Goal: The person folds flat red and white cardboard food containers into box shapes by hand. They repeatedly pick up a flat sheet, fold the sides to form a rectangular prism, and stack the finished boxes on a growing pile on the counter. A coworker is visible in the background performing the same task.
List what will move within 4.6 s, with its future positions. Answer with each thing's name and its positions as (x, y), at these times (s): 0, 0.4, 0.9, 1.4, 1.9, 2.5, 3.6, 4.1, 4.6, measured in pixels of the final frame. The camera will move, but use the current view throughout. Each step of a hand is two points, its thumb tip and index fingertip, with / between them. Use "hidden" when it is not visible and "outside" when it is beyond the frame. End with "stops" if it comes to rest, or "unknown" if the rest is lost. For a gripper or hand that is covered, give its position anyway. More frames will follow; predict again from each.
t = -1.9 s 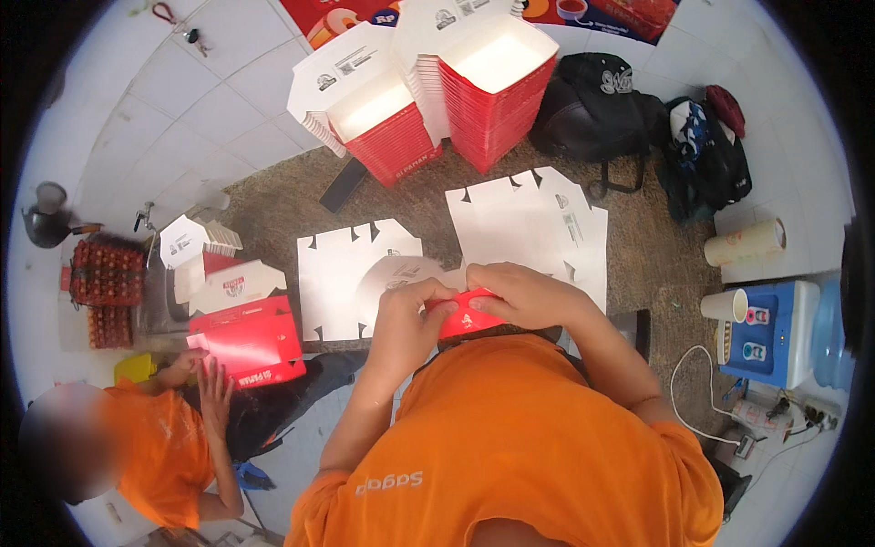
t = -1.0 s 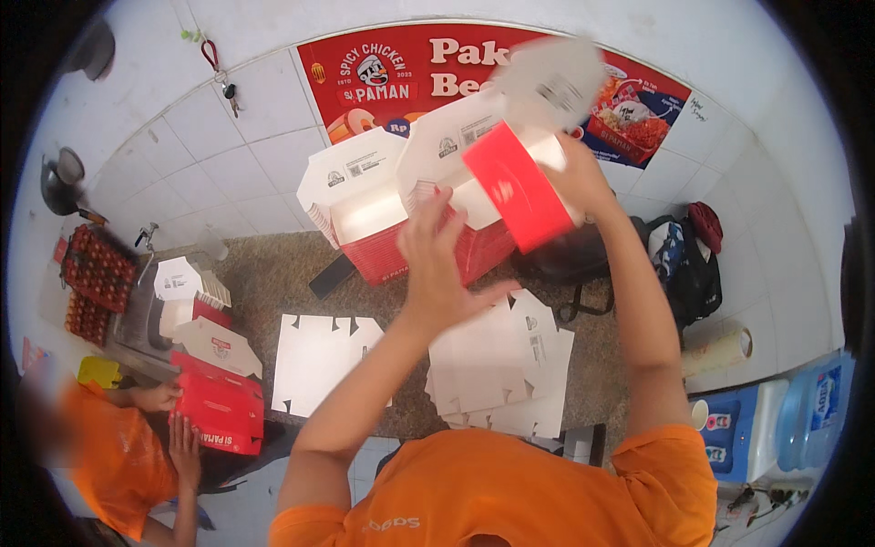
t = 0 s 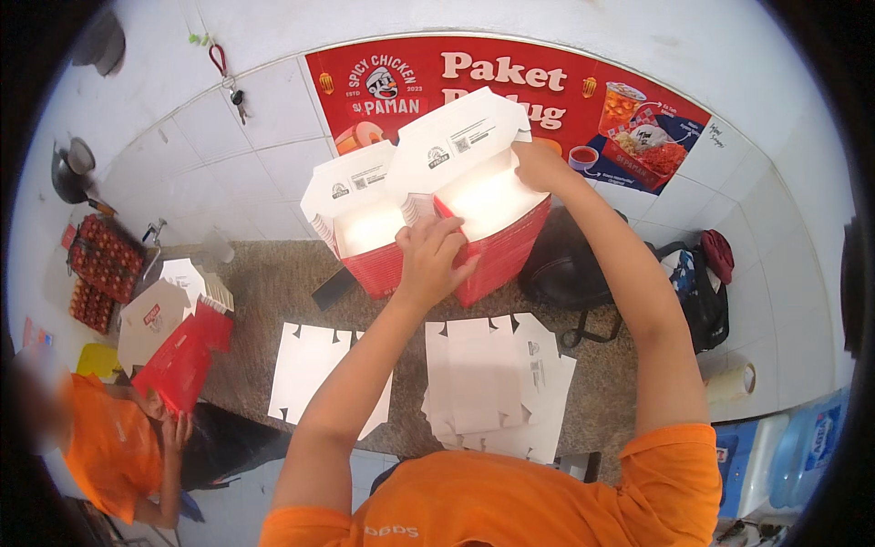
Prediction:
red and white cardboard food box: (479, 185) (483, 192) (496, 193) stops
red and white cardboard food box: (489, 372) (489, 372) (485, 368) (398, 378) (394, 411) (408, 450) (364, 393) (397, 396) (402, 463)
left hand: (475, 259)/(462, 242) (501, 358)/(499, 317) (476, 409)/(476, 403) (395, 392)/(407, 373) (380, 423)/(389, 404) (374, 438)/(365, 399) (343, 392)/(355, 372) (401, 425)/(406, 427) (395, 456)/(393, 418)
right hand: (522, 168)/(519, 154) (516, 168)/(532, 163) (536, 359)/(543, 361) (393, 447)/(399, 408) (412, 439)/(412, 401) (402, 480)/(400, 451) (377, 446)/(383, 433) (402, 435)/(413, 395) (426, 455)/(429, 444)

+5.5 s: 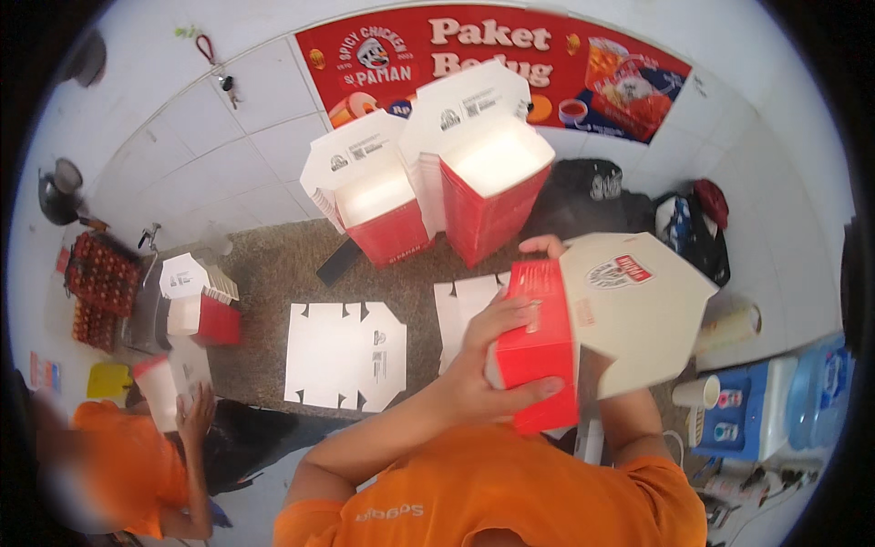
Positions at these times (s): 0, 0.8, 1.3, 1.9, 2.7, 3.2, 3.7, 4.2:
red and white cardboard food box: (567, 328) (486, 138) (482, 141) (474, 145) (492, 143) stops
red and white cardboard food box: (462, 304) (462, 304) (462, 304) (462, 304) (521, 337) (433, 364) (419, 384) (435, 442)
left hand: (549, 392)/(529, 325) (478, 213)/(447, 181) (482, 222)/(449, 186) (476, 219)/(466, 203) (498, 340)/(493, 348) (423, 359)/(440, 352) (406, 399)/(408, 374) (425, 431)/(405, 382)
right hand: (550, 266)/(528, 252) (525, 124)/(523, 107) (519, 135)/(516, 111) (516, 132)/(515, 116) (509, 392)/(519, 379) (438, 416)/(440, 373) (455, 402)/(456, 361) (448, 464)/(436, 421)

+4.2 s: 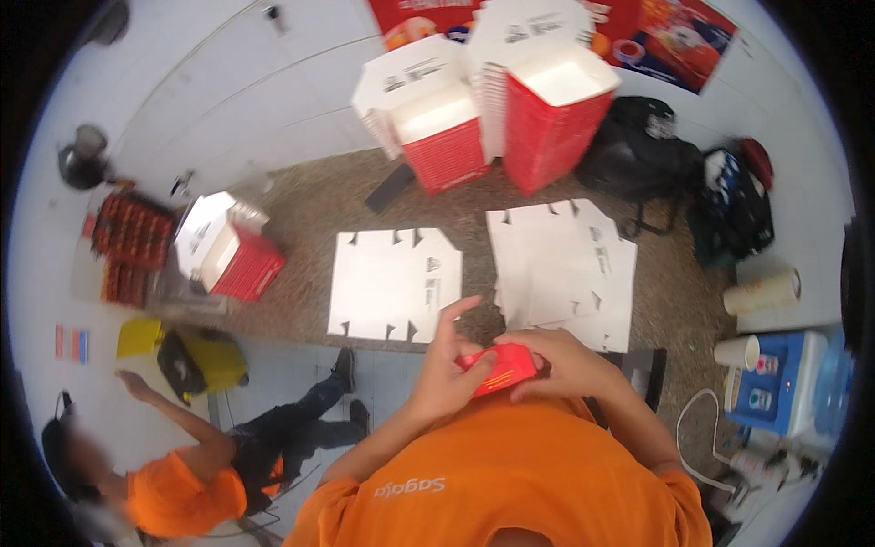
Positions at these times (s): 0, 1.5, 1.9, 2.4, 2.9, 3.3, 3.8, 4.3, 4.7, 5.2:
red and white cardboard food box: (500, 366) (494, 329) (521, 280) (605, 105) (546, 66) (538, 59) (557, 67) stops
red and white cardboard food box: (554, 267) (554, 267) (554, 267) (554, 267) (554, 267) (554, 267) (544, 259) (539, 254) (509, 267) (527, 262)
flat cardboard box sheet: hidden hidden hidden hidden hidden hidden hidden (483, 241) (444, 272) (453, 267)
left hand: (489, 355)/(470, 300) (473, 344)/(473, 307) (543, 337)/(517, 269) (626, 175)/(591, 87) (542, 129)/(517, 106) (543, 136)/(535, 118) (515, 280)/(478, 258) (487, 272)/(481, 265) (515, 324)/(514, 280) (510, 257)/(509, 262)
right hand: (513, 392)/(502, 344) (510, 315)/(515, 296) (532, 291)/(520, 296) (601, 80)/(610, 50) (582, 65)/(576, 49) (581, 54)/(570, 46) (619, 106)/(628, 114) (607, 275)/(619, 274) (578, 274)/(589, 270) (528, 337)/(539, 314)

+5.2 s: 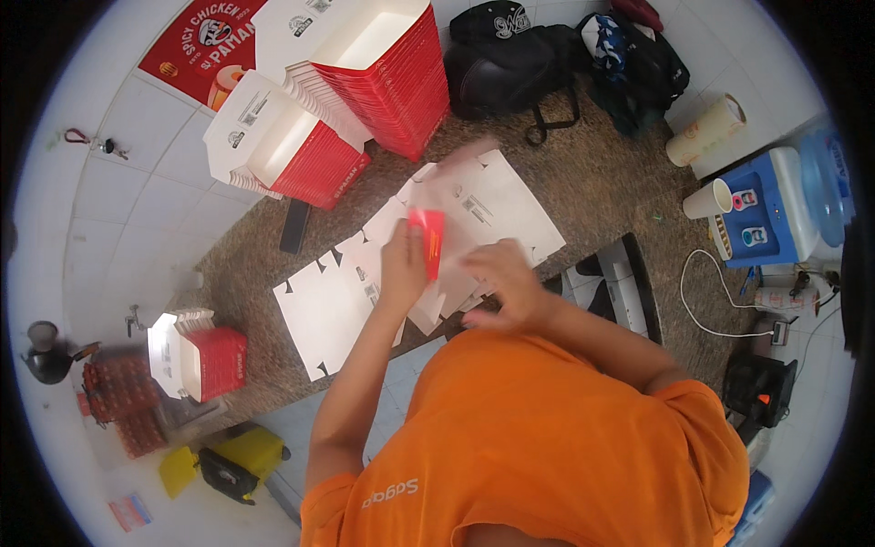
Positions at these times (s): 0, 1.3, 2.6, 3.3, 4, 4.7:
red and white cardboard food box: (440, 226) (446, 311) (356, 290) (425, 279) (433, 231) (352, 2)
left hand: (419, 231)/(423, 235) (428, 324)/(416, 309) (354, 284)/(364, 269) (411, 310)/(403, 291) (467, 327)/(477, 317) (353, 78)/(331, 71)
right hand: (468, 301)/(466, 275) (455, 319)/(444, 296) (399, 303)/(402, 292) (432, 256)/(427, 238) (470, 186)/(465, 145) (389, 0)/outside

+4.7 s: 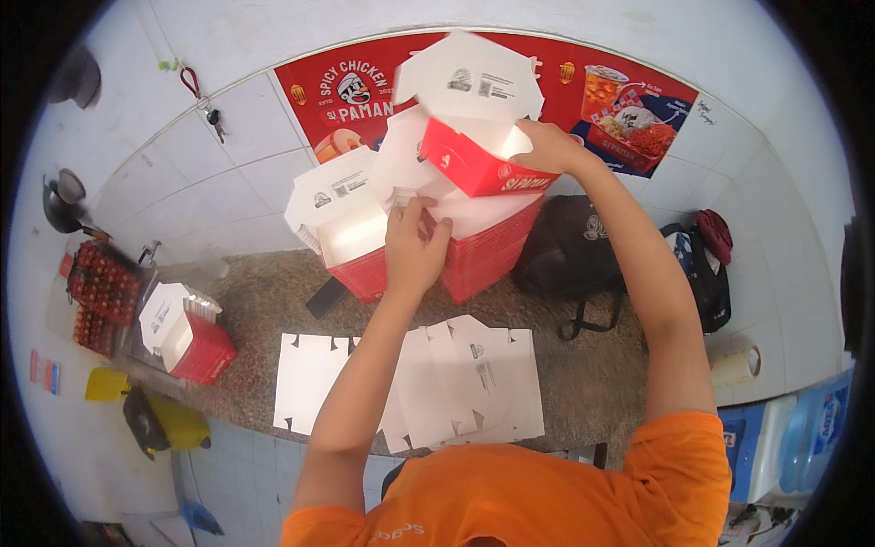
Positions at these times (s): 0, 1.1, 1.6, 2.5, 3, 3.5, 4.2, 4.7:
red and white cardboard food box: (481, 137) (473, 178) (462, 208) stops
red and white cardboard food box: (448, 376) (448, 376) (429, 398) (377, 461) (403, 493) (408, 487) (401, 413) (382, 417)
left hand: (446, 222)/(431, 204) (445, 438)/(454, 394) (431, 430)/(444, 411) (413, 414)/(426, 406) (406, 444)/(407, 404) (405, 440)/(388, 385) (389, 397)/(389, 378) (392, 387)/(403, 389)
right hand: (512, 153)/(515, 130) (509, 133)/(532, 128) (480, 388)/(489, 384) (425, 425)/(436, 399) (430, 454)/(431, 435) (427, 462)/(427, 429) (403, 453)/(412, 445) (411, 414)/(417, 405)

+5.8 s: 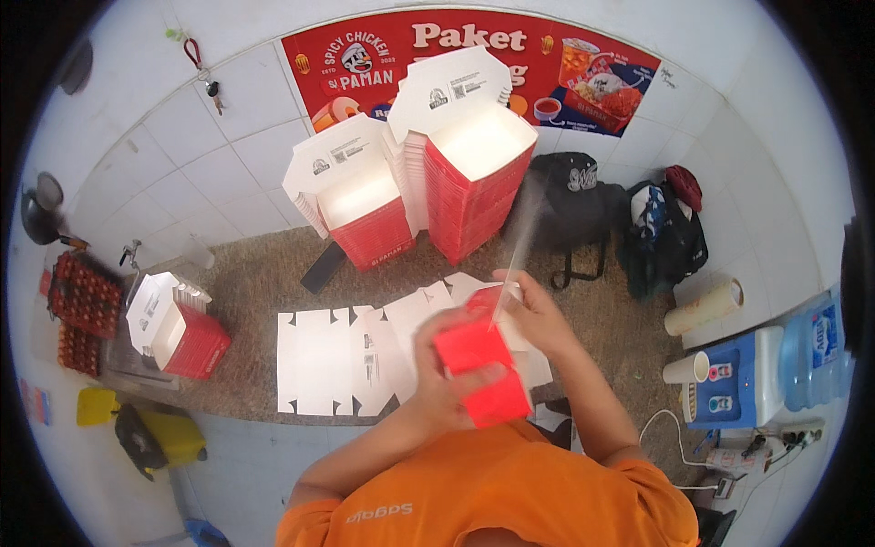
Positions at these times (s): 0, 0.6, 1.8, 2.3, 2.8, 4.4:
red and white cardboard food box: (485, 349) (464, 109) (474, 134) (474, 134) (474, 134) hidden
white paper cup: (686, 369) hidden hidden hidden hidden (709, 359)
left hand: (515, 394)/(493, 344) (468, 196)/(431, 161) (179, 207)/(183, 141) unknown
right hand: (509, 296)/(502, 273) (495, 114)/(493, 93) (640, 40)/(613, 49) (606, 509)/(586, 462) unknown

